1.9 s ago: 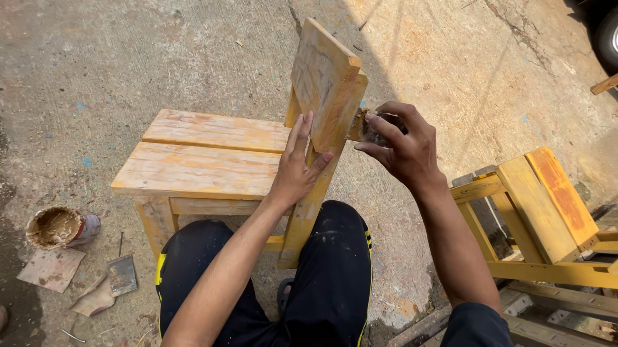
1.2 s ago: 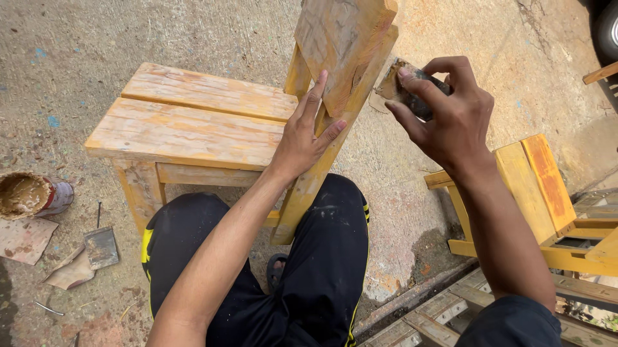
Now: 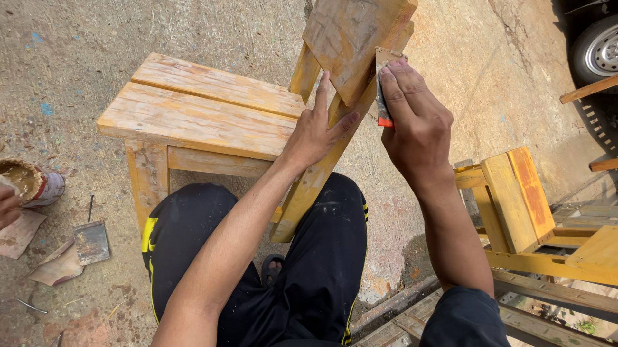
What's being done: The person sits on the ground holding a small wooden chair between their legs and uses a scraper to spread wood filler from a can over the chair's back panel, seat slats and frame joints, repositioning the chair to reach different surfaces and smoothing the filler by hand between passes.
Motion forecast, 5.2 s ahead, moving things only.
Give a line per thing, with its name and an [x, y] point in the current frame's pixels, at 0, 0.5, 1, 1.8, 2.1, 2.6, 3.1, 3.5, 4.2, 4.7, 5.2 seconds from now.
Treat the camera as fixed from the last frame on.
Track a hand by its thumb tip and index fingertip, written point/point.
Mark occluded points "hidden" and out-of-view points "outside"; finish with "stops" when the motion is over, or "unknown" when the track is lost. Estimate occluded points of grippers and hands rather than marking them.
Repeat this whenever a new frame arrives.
metal scraper with orange handle: [386, 82] [364, 118] [362, 126] [353, 116] [377, 85] [352, 122] [352, 116] [348, 120] [353, 138] [364, 92] [363, 94]
left hand: [357, 115]/[322, 71] [359, 122]/[320, 66] [351, 128]/[320, 67] [351, 128]/[318, 68] [359, 128]/[319, 69] [340, 127]/[318, 68] [344, 129]/[316, 68] [334, 124]/[316, 68] [348, 130]/[316, 65] [350, 133]/[316, 70] [353, 133]/[316, 70]
right hand: [395, 94]/[384, 69] [377, 130]/[367, 104] [374, 141]/[364, 114] [360, 132]/[352, 107] [390, 107]/[379, 79] [352, 137]/[348, 114] [362, 137]/[352, 112] [352, 136]/[347, 113] [366, 144]/[356, 121] [364, 111]/[366, 81] [379, 108]/[366, 81]

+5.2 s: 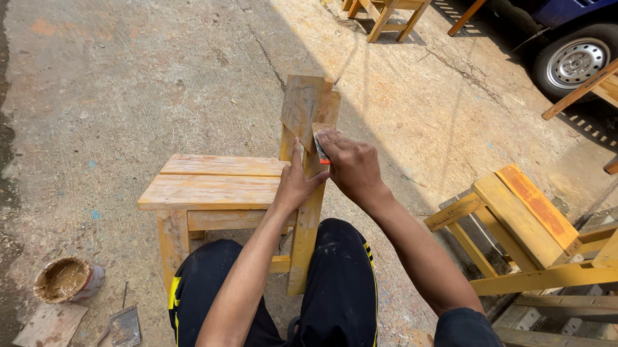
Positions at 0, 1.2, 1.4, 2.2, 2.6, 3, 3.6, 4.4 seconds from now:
metal scraper with orange handle: [321, 142] [340, 125] [327, 126] [341, 120] [345, 121] [340, 125] [334, 116] [320, 154]
right hand: [335, 149]/[319, 132] [351, 132]/[335, 116] [336, 137]/[324, 119] [348, 128]/[337, 118] [350, 126]/[339, 117] [349, 133]/[337, 123] [342, 128]/[331, 117] [337, 157]/[320, 146]

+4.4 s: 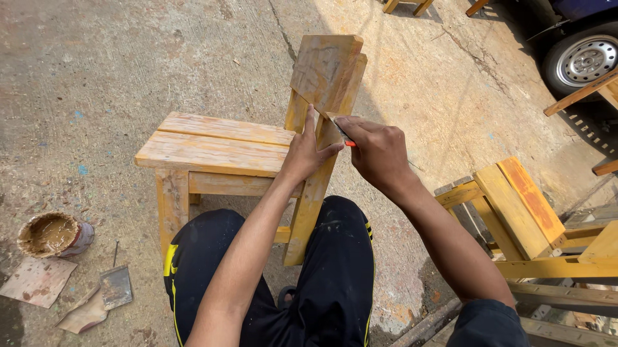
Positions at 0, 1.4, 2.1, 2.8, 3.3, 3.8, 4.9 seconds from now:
metal scraper with orange handle: [339, 128] [352, 112] [335, 103] [334, 135] [332, 154] [378, 75] [345, 92]
right hand: [357, 133]/[340, 119] [367, 121]/[357, 121] [353, 97]/[352, 95] unknown

